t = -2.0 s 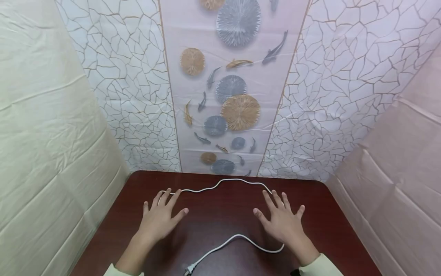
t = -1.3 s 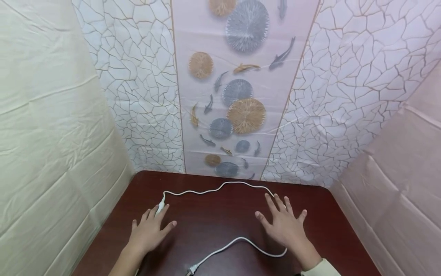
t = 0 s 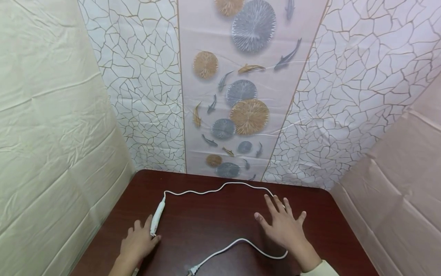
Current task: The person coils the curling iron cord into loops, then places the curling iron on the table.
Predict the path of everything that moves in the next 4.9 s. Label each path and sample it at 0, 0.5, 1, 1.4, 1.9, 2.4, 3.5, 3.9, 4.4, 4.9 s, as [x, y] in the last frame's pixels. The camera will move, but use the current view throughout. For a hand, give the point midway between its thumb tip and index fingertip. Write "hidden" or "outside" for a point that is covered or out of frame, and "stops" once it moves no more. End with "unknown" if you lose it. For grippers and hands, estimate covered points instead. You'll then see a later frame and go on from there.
white and pink corded curling iron: [154, 227] [150, 226] [150, 226] [150, 227] [148, 231] [149, 230] [168, 210] [178, 208] [187, 207] [198, 205]
left hand: [161, 224] [156, 230] [153, 236] [154, 239] [151, 239] [152, 236] [165, 215] [170, 211] [173, 208] [180, 204]

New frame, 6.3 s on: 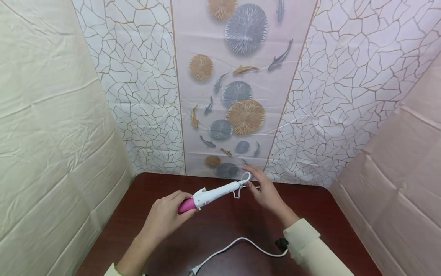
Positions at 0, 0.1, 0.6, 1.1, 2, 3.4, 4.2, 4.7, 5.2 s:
white and pink corded curling iron: [205, 198] [205, 198] [205, 196] [205, 193] [204, 196] [213, 206] [211, 202] [216, 197] [216, 193]
left hand: [200, 204] [200, 204] [201, 201] [203, 198] [202, 199] [210, 209] [207, 205] [213, 200] [211, 197]
right hand: [248, 175] [247, 176] [245, 186] [254, 181] [236, 219] [243, 181] [251, 186] [254, 189] [251, 202]

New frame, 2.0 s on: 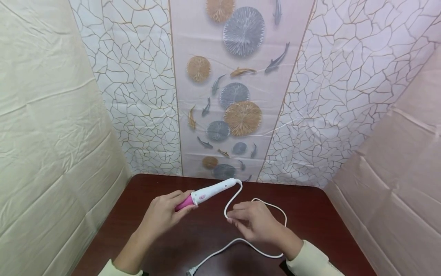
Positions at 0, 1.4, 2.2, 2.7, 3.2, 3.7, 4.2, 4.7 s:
white and pink corded curling iron: [202, 196] [211, 207] [208, 203] [213, 198] [213, 193] [210, 194] [207, 194] [203, 187]
left hand: [199, 199] [208, 210] [205, 205] [210, 201] [208, 198] [206, 199] [205, 199] [200, 194]
right hand: [233, 220] [240, 181] [248, 187] [251, 190] [248, 203] [251, 211] [252, 209] [249, 217]

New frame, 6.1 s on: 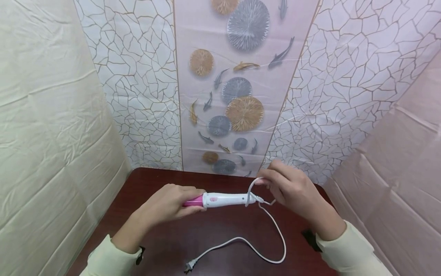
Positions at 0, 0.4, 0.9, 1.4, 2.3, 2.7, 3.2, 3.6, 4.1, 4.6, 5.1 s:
white and pink corded curling iron: [214, 200] [215, 204] [213, 203] [212, 197] [207, 184] [204, 182] [206, 187] [209, 192] [213, 201] [213, 203] [214, 199]
left hand: [209, 204] [210, 208] [209, 205] [208, 199] [203, 187] [200, 186] [201, 191] [205, 196] [208, 203] [208, 204] [209, 199]
right hand: [261, 178] [264, 172] [257, 181] [254, 189] [245, 217] [243, 239] [252, 218] [254, 186] [255, 163] [256, 170] [252, 188]

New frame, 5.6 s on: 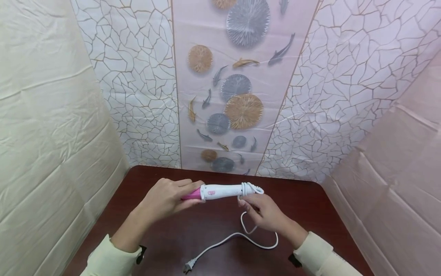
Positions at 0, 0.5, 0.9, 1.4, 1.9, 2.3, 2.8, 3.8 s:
white and pink corded curling iron: [212, 192] [211, 188] [211, 190] [213, 195] [214, 198] [215, 200] [215, 201] [213, 193]
left hand: [209, 193] [207, 191] [207, 193] [208, 197] [209, 200] [209, 202] [209, 202] [209, 195]
right hand: [247, 205] [245, 218] [250, 212] [253, 189] [250, 179] [252, 178] [254, 172] [249, 196]

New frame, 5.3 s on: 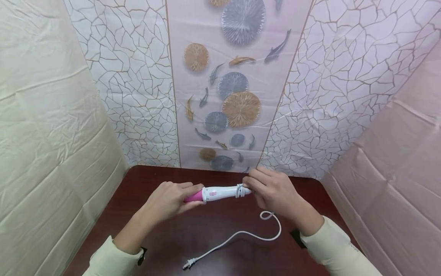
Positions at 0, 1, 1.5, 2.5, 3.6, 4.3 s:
right hand: [251, 182] [251, 172] [252, 175] [243, 217] [252, 182] [251, 178]

